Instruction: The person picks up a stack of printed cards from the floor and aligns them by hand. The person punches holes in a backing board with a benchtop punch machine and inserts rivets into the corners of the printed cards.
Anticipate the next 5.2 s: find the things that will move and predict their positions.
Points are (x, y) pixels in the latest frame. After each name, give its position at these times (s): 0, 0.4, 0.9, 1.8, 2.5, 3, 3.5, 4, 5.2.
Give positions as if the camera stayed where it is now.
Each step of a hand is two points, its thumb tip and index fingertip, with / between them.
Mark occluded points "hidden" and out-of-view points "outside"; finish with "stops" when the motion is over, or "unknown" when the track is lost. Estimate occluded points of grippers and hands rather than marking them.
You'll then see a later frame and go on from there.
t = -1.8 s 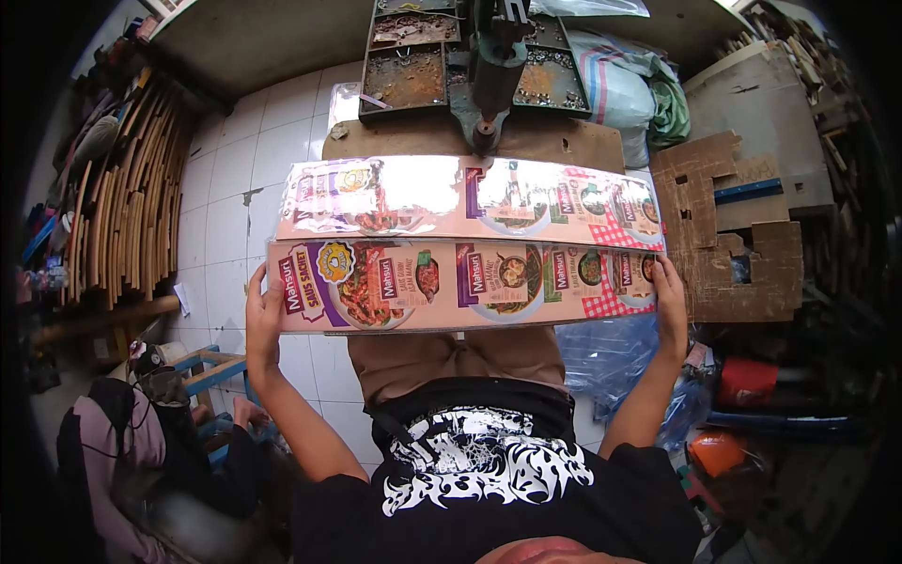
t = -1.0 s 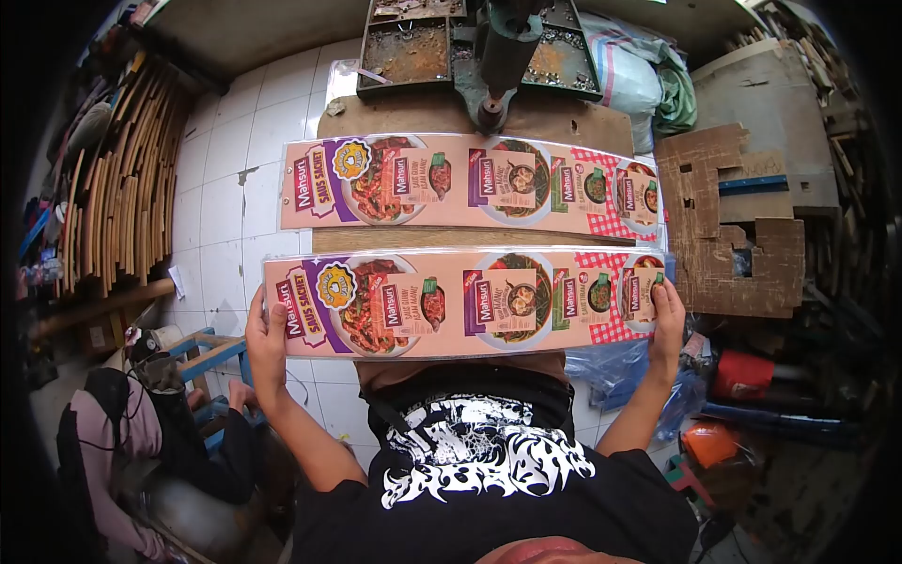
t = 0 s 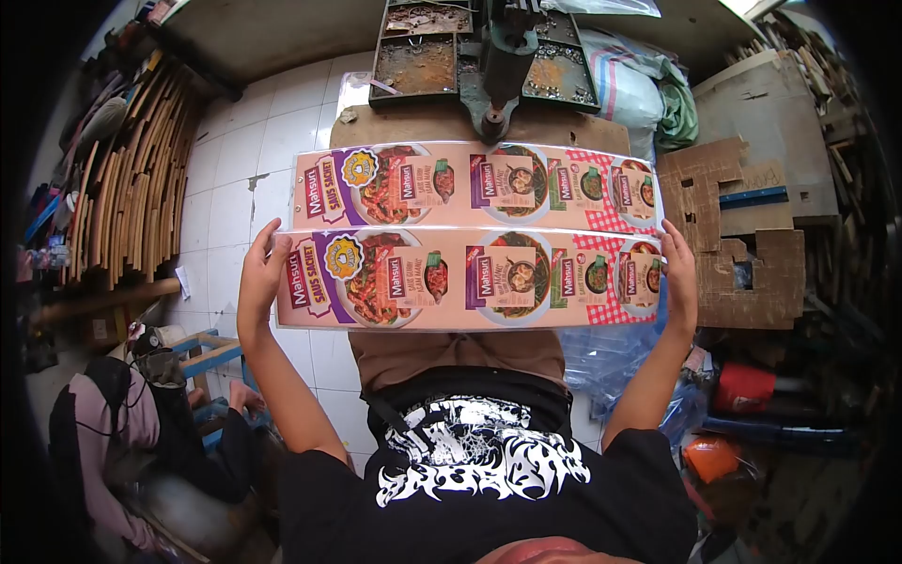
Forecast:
left hand: (285, 236)/(278, 222) (292, 227)/(292, 216) (290, 227)/(292, 212) (395, 270)/(385, 225) (451, 265)/(447, 226) (449, 263)/(443, 225) stops
right hand: (668, 235)/(664, 223) (651, 219)/(653, 204) (650, 219)/(651, 210) (660, 178)/(659, 164) (554, 50)/(559, 51) (553, 52)/(556, 54) (552, 94)/(539, 89) (513, 114)/(508, 111) (501, 111)/(503, 115)

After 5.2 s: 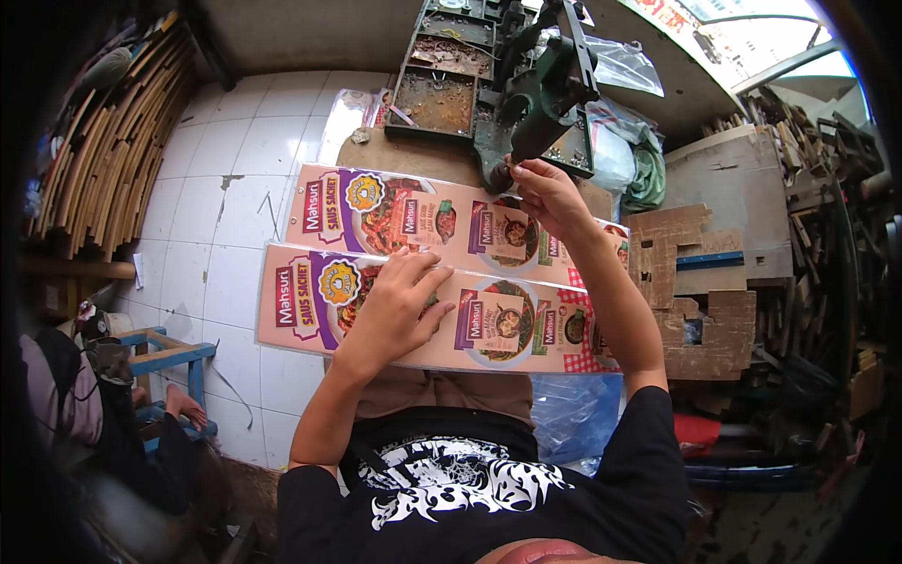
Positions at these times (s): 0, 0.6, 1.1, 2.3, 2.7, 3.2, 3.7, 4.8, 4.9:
pink printed card with grey back: (454, 317) (453, 322) (450, 322) (470, 299) (491, 270) (495, 305) (540, 302) (537, 289) (537, 288)
left hand: (448, 305)/(448, 271) (285, 281)/(266, 257) (263, 284)/(256, 278) (276, 263)/(281, 241) (193, 245)/(251, 177) (322, 263)/(328, 211) (458, 223)/(462, 198) (474, 195)/(485, 194) (472, 193)/(485, 194)
right hand: (516, 166)/(516, 170) (635, 303)/(646, 289) (630, 329)/(632, 324) (653, 324)/(651, 315) (728, 361)/(723, 332) (680, 356)/(676, 327) (668, 379)/(670, 371) (584, 305)/(589, 277) (584, 302)/(588, 275)

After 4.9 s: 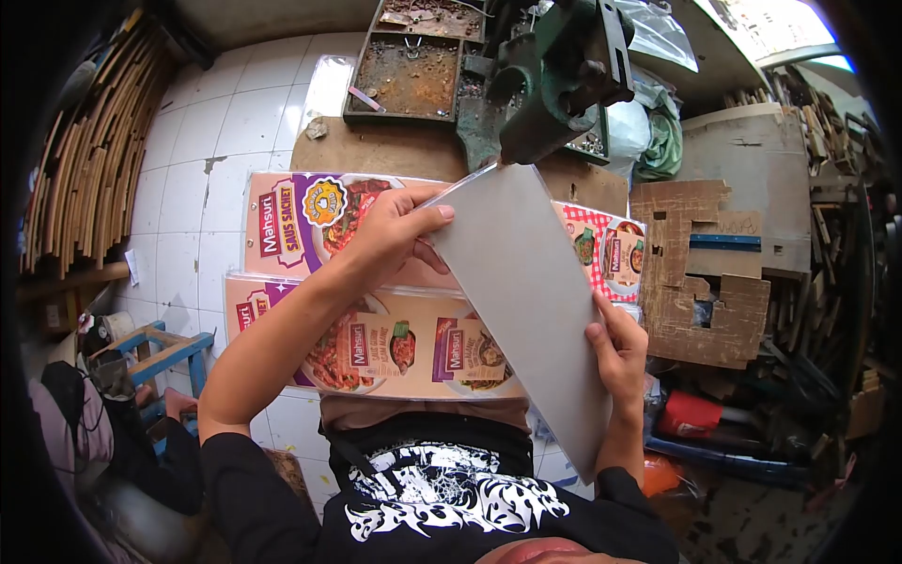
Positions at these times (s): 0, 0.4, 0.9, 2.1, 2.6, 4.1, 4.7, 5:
left hand: (450, 210)/(471, 201) (445, 207)/(465, 198) (448, 205)/(466, 201) (449, 199)/(468, 200) (440, 193)/(460, 204) unknown
right hand: (589, 328)/(597, 295) (588, 318)/(596, 285) (592, 315)/(597, 284) (591, 309)/(596, 277) (592, 310)/(596, 279) (591, 310)/(596, 278) (589, 313)/(594, 280) (587, 334)/(592, 302)

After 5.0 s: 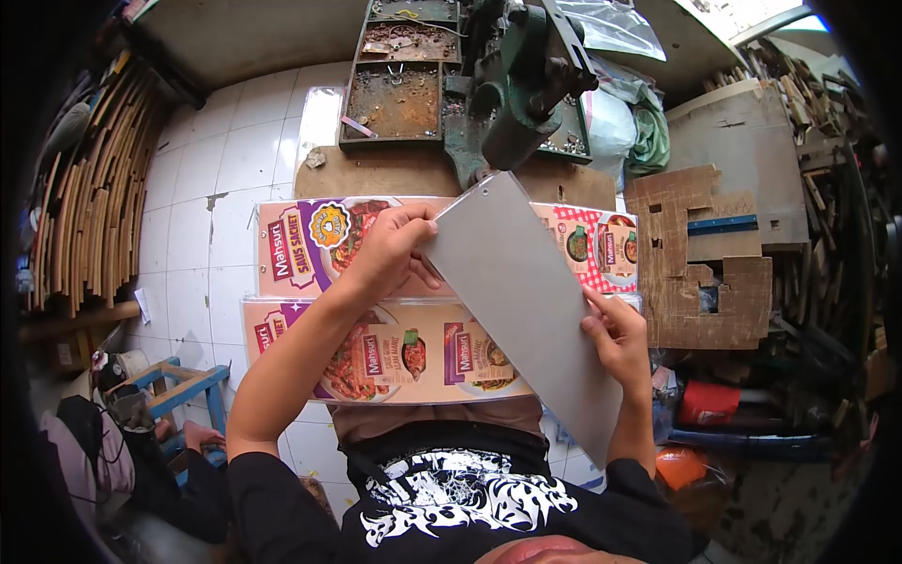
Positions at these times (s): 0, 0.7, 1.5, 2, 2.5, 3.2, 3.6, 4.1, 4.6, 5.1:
pink printed card with grey back: (533, 303) (537, 322) (540, 327) (540, 327) (542, 323) (553, 289) (554, 287) (555, 287) (555, 286) (557, 298)
left hand: (432, 226)/(447, 231) (444, 249)/(461, 248) (443, 248)/(461, 245) (443, 248)/(461, 245) (456, 239)/(473, 237) (465, 217)/(473, 207) (469, 222)/(480, 211) (470, 220)/(478, 203) (467, 221)/(476, 203) (484, 216)/(487, 230)
right hand: (587, 324)/(589, 293) (549, 125)/(548, 123) (502, 176)/(493, 162) (507, 182)/(501, 166) (568, 299)/(571, 253) (575, 244)/(580, 199) (576, 243)/(579, 198) stops

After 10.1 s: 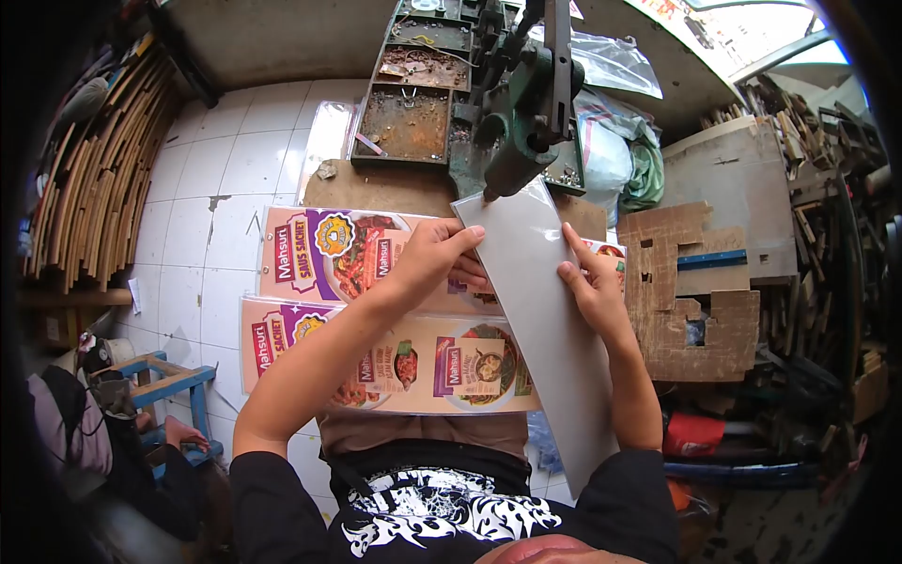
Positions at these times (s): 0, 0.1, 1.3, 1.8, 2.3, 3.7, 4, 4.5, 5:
stack of pink printed cards: (430, 364) (430, 364) (430, 364) (430, 364) (430, 364) (430, 364) (439, 368) (437, 390) (430, 367)
pink printed card with grey back: (550, 321) (549, 324) (642, 397) (511, 403) (439, 425) (461, 274) stops
left hand: (480, 228)/(486, 246) (479, 230)/(485, 248) (530, 295)/(536, 281) (404, 403)/(422, 379) (239, 416)/(241, 385) (278, 290)/(268, 265) (258, 304)/(231, 274) (273, 348)/(249, 317) (263, 327)/(242, 298)
right hand: (561, 266)/(565, 226) (562, 267)/(567, 227) (656, 369)/(589, 395) (545, 414)/(475, 431) (693, 392)/(633, 389) (638, 303)/(642, 293) (627, 331)/(632, 317) (619, 356)/(619, 341) (615, 338)/(619, 325)

